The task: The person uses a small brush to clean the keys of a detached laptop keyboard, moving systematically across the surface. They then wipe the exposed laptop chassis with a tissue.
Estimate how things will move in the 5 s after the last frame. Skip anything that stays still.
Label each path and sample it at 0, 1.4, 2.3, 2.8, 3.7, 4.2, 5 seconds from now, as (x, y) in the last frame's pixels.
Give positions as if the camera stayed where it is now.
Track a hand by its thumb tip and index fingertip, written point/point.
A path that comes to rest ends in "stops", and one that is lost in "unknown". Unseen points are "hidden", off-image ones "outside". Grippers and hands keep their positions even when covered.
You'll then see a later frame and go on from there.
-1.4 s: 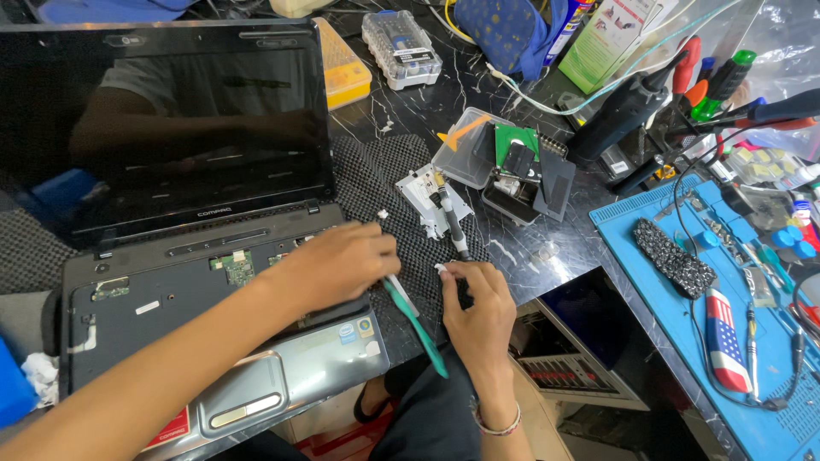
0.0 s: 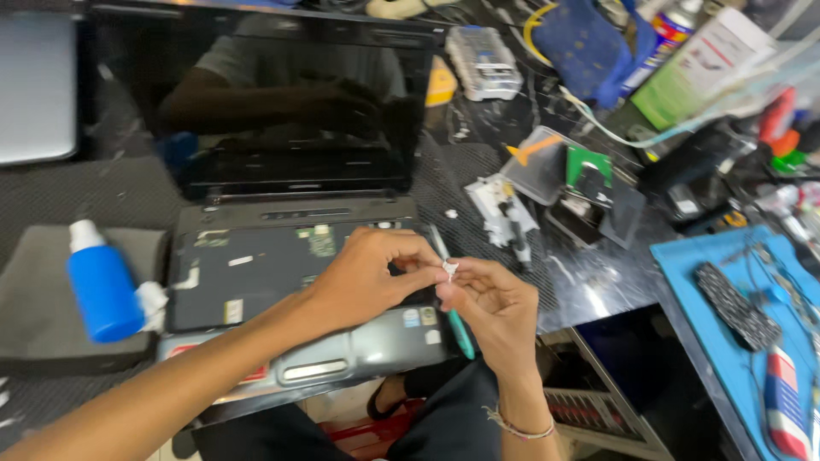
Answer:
small white tissue wad: (450, 269) (348, 252) (362, 280) (365, 269) (343, 275) (360, 276) (469, 292)
left hand: (444, 273)/(445, 275) (286, 226)/(303, 235) (327, 272)/(329, 270) (330, 274)/(333, 275) (329, 275)/(331, 275) (330, 276)/(328, 278) (453, 304)/(467, 285)
right hand: (441, 289)/(452, 266) (358, 250)/(353, 258) (365, 269)/(376, 283) (373, 271)/(371, 276) (351, 276)/(373, 291) (371, 275)/(394, 289) (469, 294)/(493, 297)

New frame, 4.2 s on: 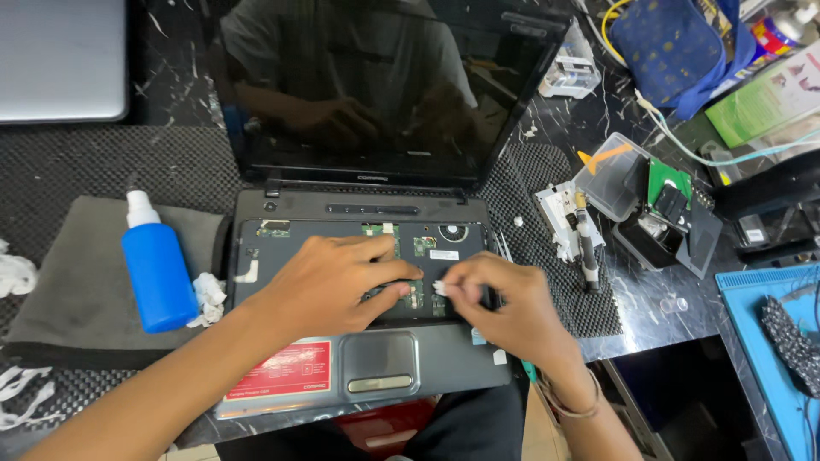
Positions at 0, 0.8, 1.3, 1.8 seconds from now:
small white tissue wad: (439, 288) (557, 317) (592, 316) (598, 304)
left hand: (408, 285)/(401, 285) (547, 333)/(562, 313) (585, 326)/(581, 319) (590, 314)/(560, 323)
right hand: (450, 287)/(478, 307) (549, 316)/(576, 323) (595, 333)/(622, 339) (626, 329)/(638, 335)

